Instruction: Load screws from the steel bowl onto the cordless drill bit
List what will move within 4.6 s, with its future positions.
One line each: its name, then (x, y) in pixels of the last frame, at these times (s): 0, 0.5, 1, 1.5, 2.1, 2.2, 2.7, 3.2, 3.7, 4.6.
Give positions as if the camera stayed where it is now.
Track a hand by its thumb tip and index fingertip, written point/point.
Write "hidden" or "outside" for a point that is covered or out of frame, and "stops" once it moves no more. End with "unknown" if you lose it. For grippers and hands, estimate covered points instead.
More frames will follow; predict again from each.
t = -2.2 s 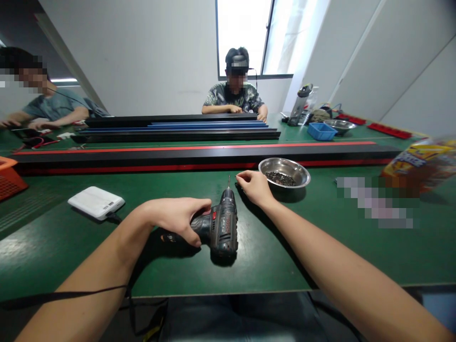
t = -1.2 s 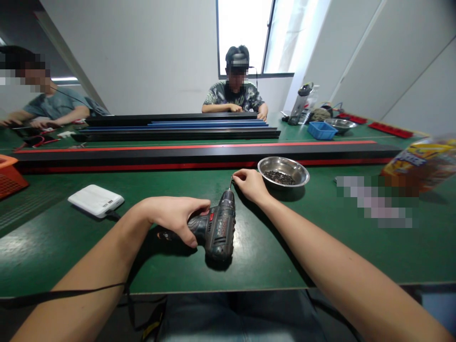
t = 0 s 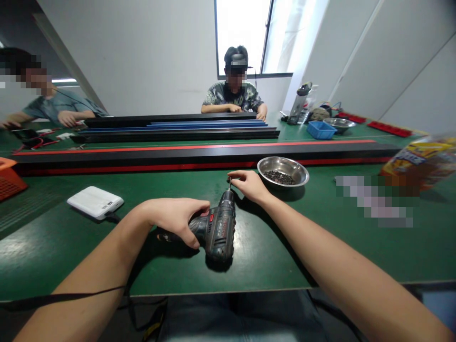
left hand: (196, 250)/(208, 219) (195, 250)/(206, 221) (198, 250)/(208, 220) (198, 250)/(208, 221) (198, 250)/(207, 222) (198, 249)/(207, 221) (198, 249)/(207, 222) (201, 248)/(208, 222) (205, 244)/(207, 220) (205, 244)/(208, 220)
right hand: (232, 181)/(226, 176) (237, 183)/(227, 170) (242, 185)/(226, 175) (241, 185)/(230, 168) (241, 185)/(227, 175) (241, 184)/(227, 176) (241, 185)/(227, 176) (239, 182)/(228, 175) (238, 183)/(228, 170) (234, 182)/(229, 170)

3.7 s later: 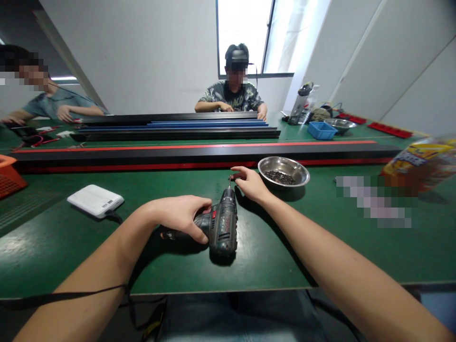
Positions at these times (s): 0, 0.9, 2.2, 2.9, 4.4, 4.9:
black and red cordless drill: (219, 224) (219, 224) (220, 223) (224, 204) (224, 203) (225, 210)
left hand: (206, 243)/(208, 219) (206, 243)/(209, 219) (206, 243)/(210, 218) (215, 217)/(209, 202) (216, 215)/(209, 203) (214, 225)/(209, 209)
right hand: (239, 182)/(229, 170) (235, 182)/(230, 169) (235, 178)/(230, 175) (236, 177)/(231, 175) (250, 161)/(248, 161) (264, 166)/(268, 175)

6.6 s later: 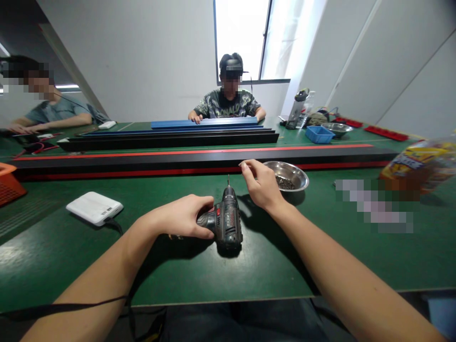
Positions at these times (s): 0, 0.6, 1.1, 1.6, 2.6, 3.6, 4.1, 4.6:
black and red cordless drill: (224, 220) (223, 227) (223, 227) (223, 228) (223, 228) (221, 208) stops
small dark screw: (240, 165) (235, 178) (235, 178) (234, 179) (233, 180) hidden hidden hidden
left hand: (214, 238)/(211, 219) (209, 244)/(211, 222) (209, 243)/(212, 222) (209, 243)/(213, 222) (210, 244)/(211, 222) (212, 221)/(208, 206) stops
right hand: (243, 165)/(239, 170) (246, 164)/(240, 172) (242, 167)/(238, 172) (240, 168)/(237, 172) (237, 167)/(230, 178) (232, 175)/(228, 181) (228, 183)/(225, 182) (228, 184)/(225, 181)

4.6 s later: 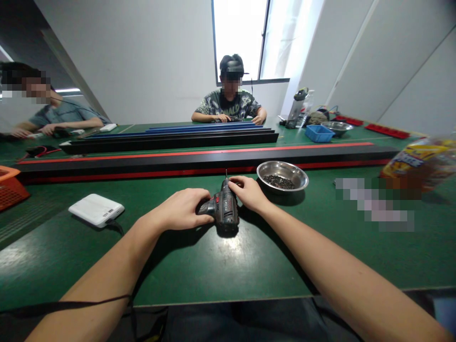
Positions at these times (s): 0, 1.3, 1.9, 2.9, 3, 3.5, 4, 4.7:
black and red cordless drill: (222, 207) (224, 220) (223, 223) (223, 229) (224, 232) stops
small dark screw: hidden hidden hidden (246, 168) (242, 170) (236, 180) stops
left hand: (213, 219)/(209, 206) (212, 239)/(211, 217) (211, 242)/(212, 219) (209, 248)/(212, 222) (208, 252)/(213, 224) (208, 252)/(214, 224) (208, 250)/(217, 222) (208, 252)/(213, 225)
right hand: (228, 183)/(225, 181) (264, 172)/(266, 181) (272, 176)/(269, 173) (247, 169)/(246, 168) (243, 171)/(243, 171) (235, 180)/(232, 178) stops

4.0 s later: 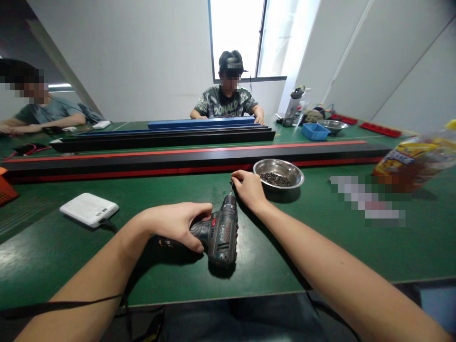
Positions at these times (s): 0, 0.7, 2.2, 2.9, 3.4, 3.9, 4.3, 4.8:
black and red cordless drill: (219, 235) (218, 234) (219, 234) (219, 233) (219, 233) (220, 229) (219, 209) (218, 207)
left hand: (202, 252)/(212, 222) (202, 253)/(208, 225) (203, 253)/(207, 225) (203, 253)/(209, 225) (204, 251)/(207, 224) (207, 246)/(205, 221) (210, 223)/(204, 209) (208, 219)/(207, 204)

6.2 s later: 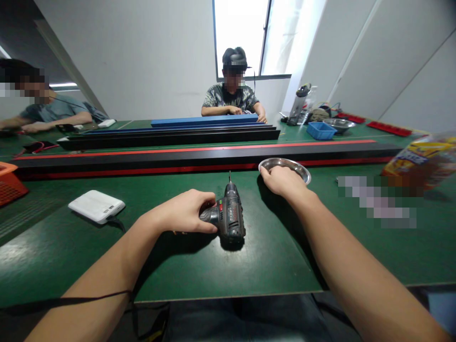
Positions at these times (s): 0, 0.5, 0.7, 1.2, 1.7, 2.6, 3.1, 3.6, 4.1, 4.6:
black and red cordless drill: (226, 215) (226, 215) (226, 216) (225, 216) (225, 228) (224, 228) (224, 229) (224, 228) (223, 205) (223, 205)
left hand: (216, 231)/(211, 214) (217, 230)/(211, 215) (216, 230)/(211, 214) (215, 232)/(211, 215) (209, 243)/(212, 222) (210, 243)/(211, 222) (210, 243)/(211, 222) (210, 243)/(211, 221) (214, 219)/(209, 205) (214, 217)/(210, 204)
right hand: (260, 167)/(268, 179) (268, 167)/(269, 168) (272, 164)/(269, 161) (249, 160)/(244, 164) (247, 165)/(244, 169) (246, 167)/(244, 170) (244, 169)/(241, 172) (242, 169)/(238, 176) (238, 173)/(235, 177) (233, 177)/(230, 178)

